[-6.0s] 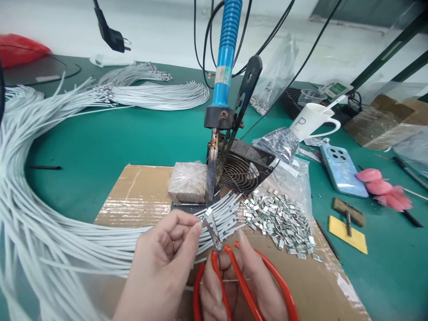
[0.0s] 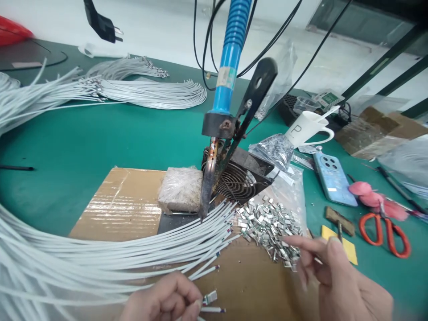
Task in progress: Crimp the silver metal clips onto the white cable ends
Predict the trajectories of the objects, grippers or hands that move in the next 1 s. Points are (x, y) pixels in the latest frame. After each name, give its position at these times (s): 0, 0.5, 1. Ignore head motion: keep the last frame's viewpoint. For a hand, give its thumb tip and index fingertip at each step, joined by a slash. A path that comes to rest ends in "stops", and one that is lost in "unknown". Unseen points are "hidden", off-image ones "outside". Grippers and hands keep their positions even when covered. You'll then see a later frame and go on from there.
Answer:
yellow rectangular card: (340, 244) (340, 244) (358, 242)
right hand: (324, 237)/(291, 245) (356, 247)/(363, 259) (370, 249)/(396, 253)

